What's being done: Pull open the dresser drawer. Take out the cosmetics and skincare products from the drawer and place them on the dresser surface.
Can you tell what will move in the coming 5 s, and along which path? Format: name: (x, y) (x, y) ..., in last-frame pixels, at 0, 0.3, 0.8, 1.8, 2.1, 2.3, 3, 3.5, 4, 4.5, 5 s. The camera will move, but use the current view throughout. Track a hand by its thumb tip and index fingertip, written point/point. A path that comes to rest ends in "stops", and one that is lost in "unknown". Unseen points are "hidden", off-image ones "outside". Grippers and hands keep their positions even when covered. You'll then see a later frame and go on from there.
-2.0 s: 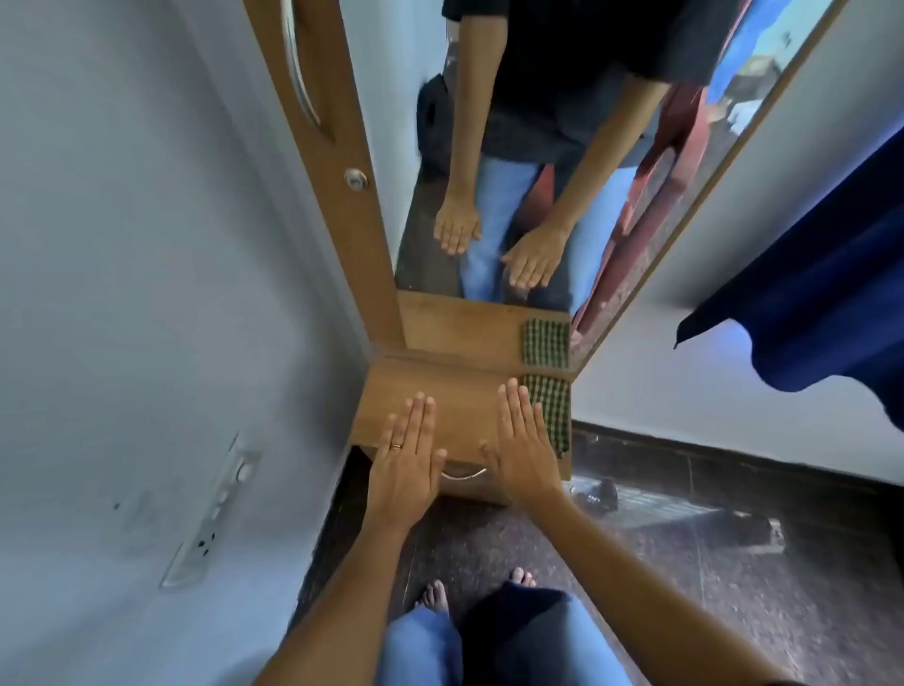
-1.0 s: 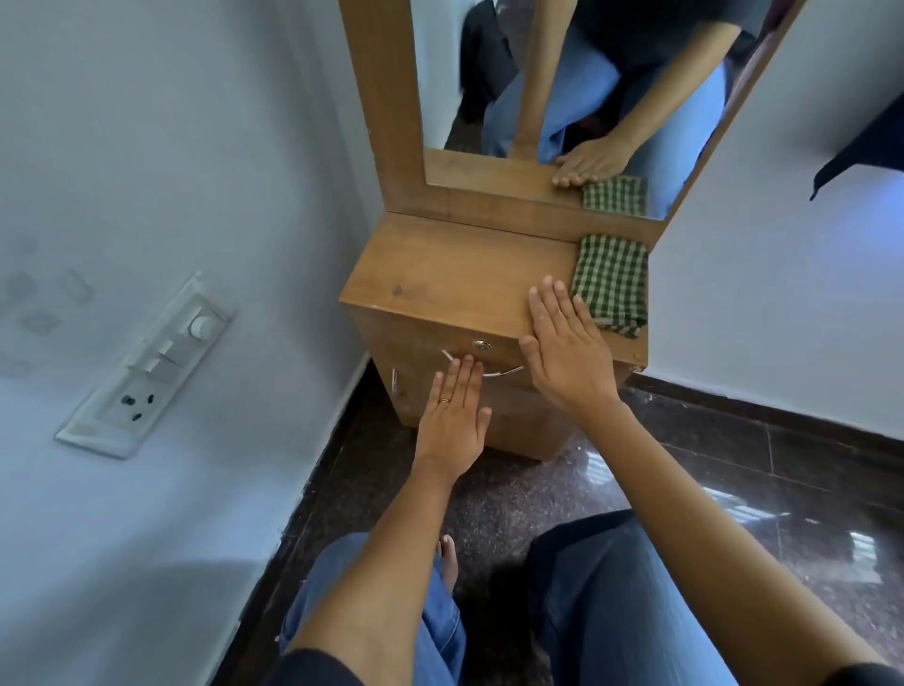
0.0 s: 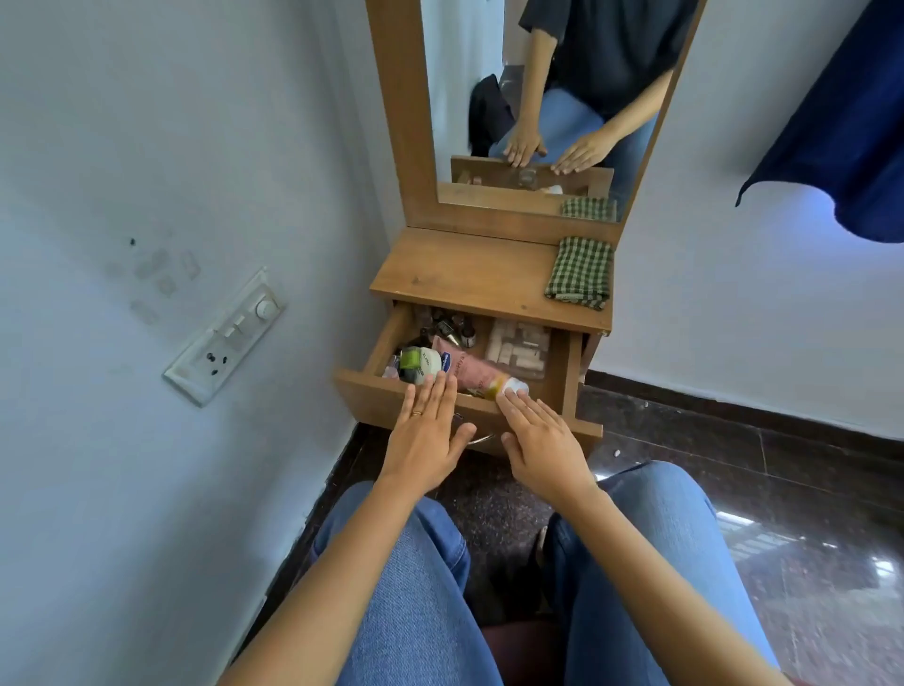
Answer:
wooden drawer with metal handle: (477, 371) (470, 389) (467, 400) (473, 412) stops
dark red nail polish bottle: hidden hidden hidden hidden hidden (385, 344) (407, 249) (415, 223) (412, 217) stops
gold nail polish bottle: hidden hidden hidden (429, 346) (428, 346) (431, 332) (437, 244) (428, 220) stops
left hand: (472, 420)/(449, 373) (459, 454)/(443, 411) (455, 466)/(439, 438) (418, 369)/(410, 365) (413, 367)/(412, 366) (397, 342)/(395, 336) (406, 252)/(406, 239) (412, 237)/(409, 226) (410, 231)/(407, 223) (403, 254)/(401, 245) (421, 347)/(419, 334)
right hand: (506, 429)/(500, 390) (504, 472)/(495, 435) (497, 494)/(493, 453) (443, 357)/(441, 348) (439, 358)/(435, 349) (429, 339)/(434, 326) (438, 257)/(439, 241) (433, 237)/(436, 229) (429, 229)/(437, 228) (429, 260)/(432, 255) (445, 342)/(454, 342)

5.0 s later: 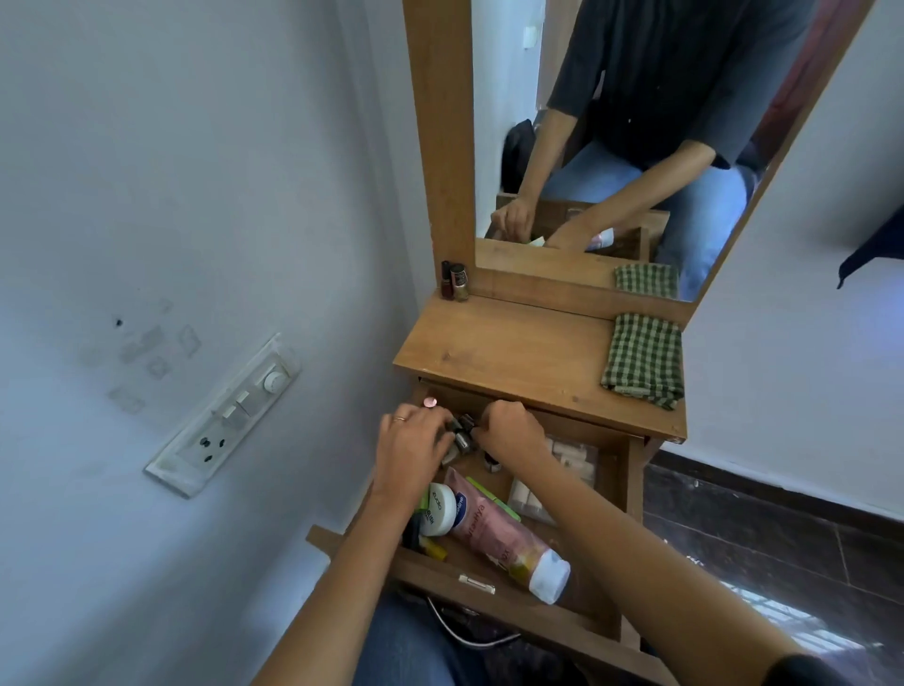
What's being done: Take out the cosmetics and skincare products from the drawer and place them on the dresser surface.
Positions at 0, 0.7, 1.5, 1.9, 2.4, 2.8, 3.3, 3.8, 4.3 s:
nail polish bottle with white-labelled cap: (460, 438) hidden hidden (464, 411) (454, 321) (452, 297) (448, 288) stops
mauve nail polish bottle with patterned cap: (470, 429) (474, 433) (511, 401) (537, 393) (500, 319) (484, 295) (476, 285) stops
left hand: (450, 437)/(448, 423) (448, 436)/(458, 429) (461, 434)/(466, 430) (465, 419)/(453, 402) (462, 332)/(454, 319) (455, 310)/(448, 296) (449, 304)/(444, 294) (448, 303)/(439, 291) (444, 308)/(435, 290)
right hand: (477, 429)/(487, 427) (482, 438)/(491, 437) (514, 424)/(507, 409) (533, 413)/(526, 400) (494, 332)/(499, 320) (483, 311)/(487, 296) (476, 302)/(482, 292) (475, 298)/(482, 293) (484, 303)/(491, 294)

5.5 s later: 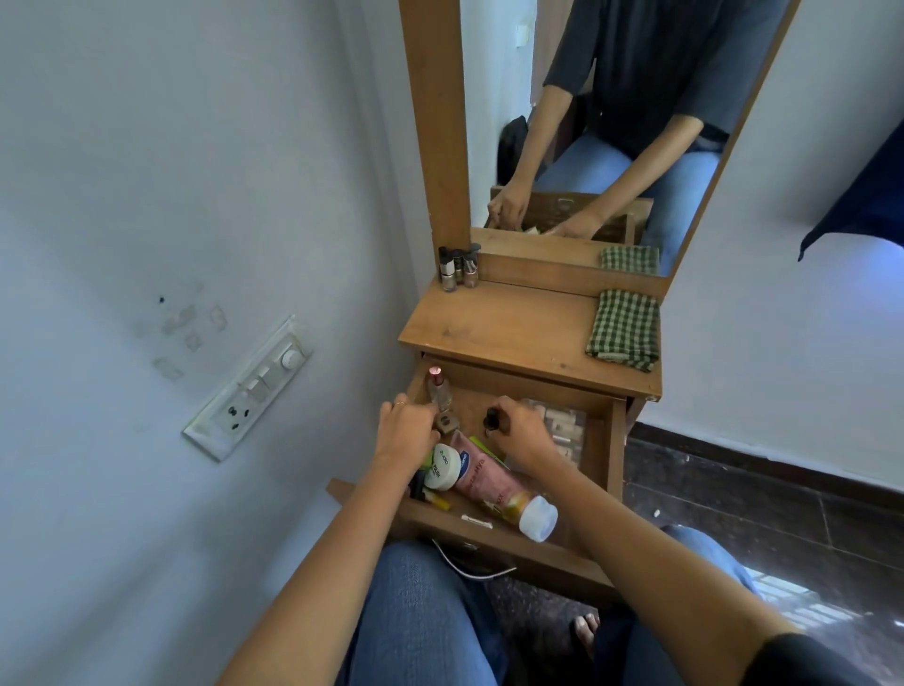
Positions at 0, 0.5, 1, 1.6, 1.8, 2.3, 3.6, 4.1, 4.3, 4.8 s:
beige nail polish bottle with black cap: (446, 423) (451, 422) (450, 412) (460, 303) (462, 291) (463, 285) stops
dark purple nail polish bottle with black cap: (494, 420) (495, 422) (505, 378) (498, 301) (497, 291) (492, 282) (482, 275) stops
left hand: (438, 423)/(434, 409) (436, 429)/(433, 412) (440, 407)/(446, 398) (456, 300)/(457, 286) (457, 292)/(453, 273) (469, 293)/(450, 287) (454, 292)/(440, 278) (435, 345)/(432, 342) (433, 393)/(434, 390) (405, 441)/(412, 426)
right hand: (496, 429)/(492, 410) (490, 433)/(494, 416) (494, 387)/(501, 377) (493, 311)/(496, 297) (494, 300)/(499, 286) (490, 290)/(497, 275) (493, 280)/(495, 274) (487, 337)/(486, 331) (453, 419)/(452, 409) (422, 471)/(439, 442)

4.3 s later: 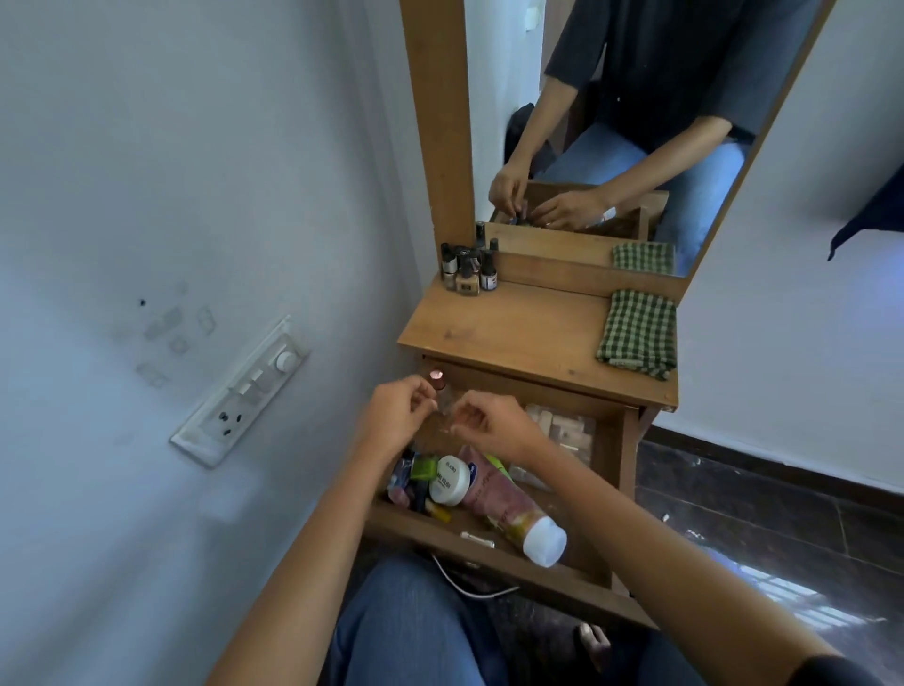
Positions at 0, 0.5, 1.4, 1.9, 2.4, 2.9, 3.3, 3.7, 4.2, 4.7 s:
blue nail polish bottle: hidden hidden (402, 460) (400, 467) (417, 396) (451, 309) (456, 297) (450, 284) (447, 278) (446, 276)
lime green nail polish bottle: (424, 468) (424, 470) (471, 416) (476, 422) (488, 367) (521, 299) (507, 299) (495, 282) stops
left hand: (433, 400)/(435, 397) (404, 451)/(411, 434) (409, 467)/(405, 450) (406, 469)/(395, 460) (426, 395)/(422, 374) (452, 307)/(453, 284) (464, 309)/(455, 287) (451, 296)/(445, 281) (440, 293)/(439, 273) (438, 291)/(436, 272)
right hand: (454, 429)/(453, 418) (421, 482)/(439, 451) (462, 418)/(476, 407) (475, 425)/(480, 416) (488, 358)/(496, 355) (502, 309)/(519, 293) (490, 315)/(507, 291) (496, 299)/(503, 283) (493, 295)/(499, 278) (492, 294)/(499, 277)

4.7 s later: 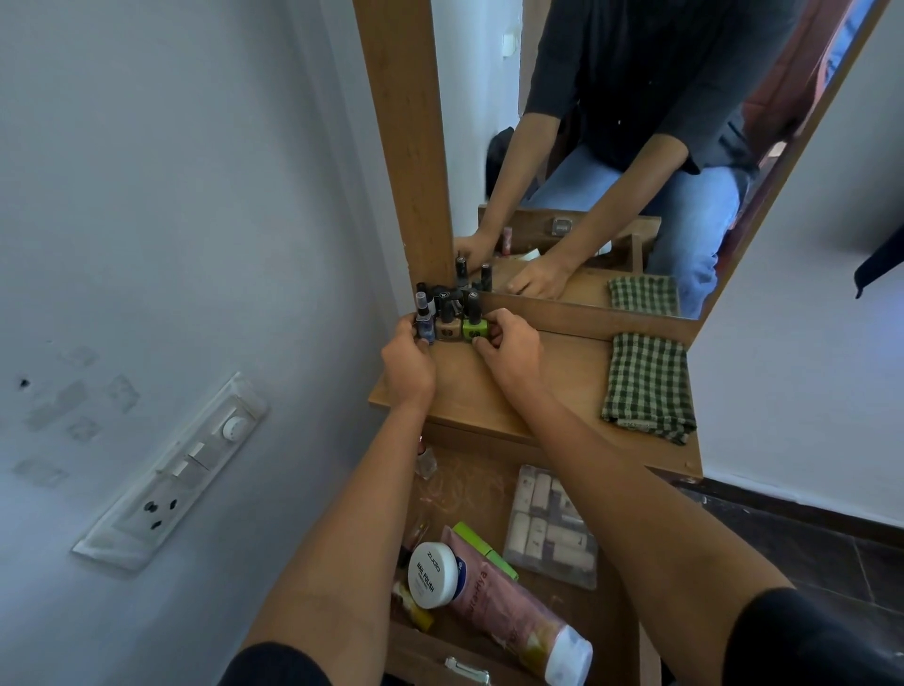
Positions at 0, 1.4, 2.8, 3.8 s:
pink and blue lip balm: hidden (389, 549) (373, 503) (451, 351)
slim brown lip gloss tube: (411, 543) hidden (453, 473) (509, 344)
left hand: (416, 337)/(413, 315) (387, 549)/(378, 523) (376, 486)/(364, 464) (455, 367)/(447, 349)
right hand: (477, 338)/(485, 319) (413, 545)/(421, 522) (450, 470)/(446, 464) (510, 357)/(510, 357)

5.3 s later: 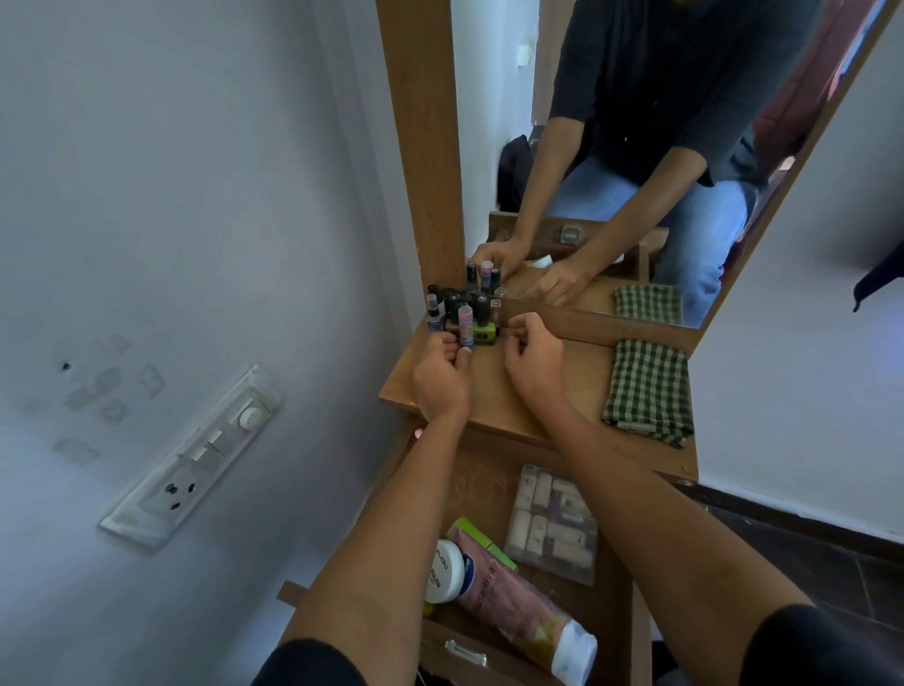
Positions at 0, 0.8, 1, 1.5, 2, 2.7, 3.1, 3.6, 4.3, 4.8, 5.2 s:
pink and red lip balm: hidden hidden hidden (385, 580) (354, 499) (436, 374) (451, 352) (445, 342) (451, 328) stops
pink and yellow lip balm: (413, 599) (413, 599) (413, 599) (411, 580) (410, 559) (498, 351) (486, 339) (481, 332) stops
round white cream jar: (445, 571) (445, 571) (431, 571) (431, 558) (430, 543) (405, 576) stops
pink Vaseline lotion tube: (520, 605) (533, 604) (536, 604) (543, 603) (533, 610) (516, 620) stops
left hand: (464, 346)/(456, 340) (397, 571)/(400, 553) (386, 587)/(379, 557) (382, 579)/(376, 557) (361, 503)/(336, 466) (439, 370)/(433, 352) (457, 358)/(449, 333) (451, 357)/(444, 348) (454, 346)/(447, 345) (449, 350)/(440, 352) (432, 501)/(414, 496)
right hand: (516, 337)/(512, 327) (435, 606)/(420, 542) (429, 595)/(416, 543) (401, 573)/(408, 538) (403, 558)/(414, 549) (493, 365)/(498, 357) (482, 365)/(485, 351) (483, 358)/(485, 344) (482, 348)/(486, 343) (480, 356)/(489, 345) (464, 509)/(469, 504)

